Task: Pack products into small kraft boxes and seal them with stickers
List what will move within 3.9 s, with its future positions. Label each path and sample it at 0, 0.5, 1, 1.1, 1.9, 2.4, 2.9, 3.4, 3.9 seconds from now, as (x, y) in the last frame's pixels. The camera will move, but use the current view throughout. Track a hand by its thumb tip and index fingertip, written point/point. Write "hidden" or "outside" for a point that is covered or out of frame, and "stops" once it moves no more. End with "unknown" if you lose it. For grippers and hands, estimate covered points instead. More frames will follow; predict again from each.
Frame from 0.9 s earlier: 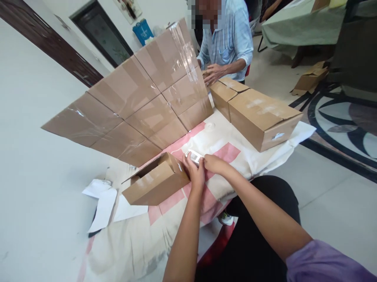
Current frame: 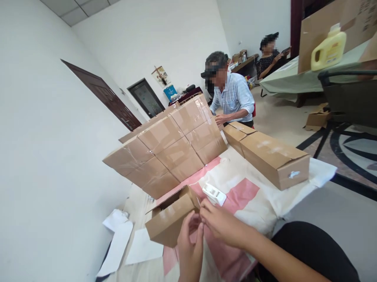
small kraft box: (171, 217) (171, 217) (178, 214) (178, 214) (180, 215) (181, 213) (179, 215) (173, 222) (173, 222)
small white sticker dispenser: (214, 194) (214, 194) (214, 194) (214, 194) (214, 194) (208, 195) (209, 193) (199, 200) (200, 200)
white paper sheet: (143, 248) (143, 248) (143, 248) (143, 248) (143, 248) (143, 248) (143, 248) (143, 253) outside
left hand: (201, 223)/(195, 212) (165, 259)/(162, 251) (153, 209)/(159, 204) (159, 203)/(164, 198) (174, 201)/(177, 190) (173, 201)/(176, 191) (170, 203)/(177, 194) (161, 259)/(151, 241) outside
right hand: (206, 220)/(203, 221) (192, 216)/(194, 216) (187, 203)/(180, 199) (188, 202)/(181, 200) (188, 204)/(181, 199) (206, 189)/(204, 185) (209, 194)/(208, 185) (204, 204)/(193, 191) (193, 258)/(186, 256)

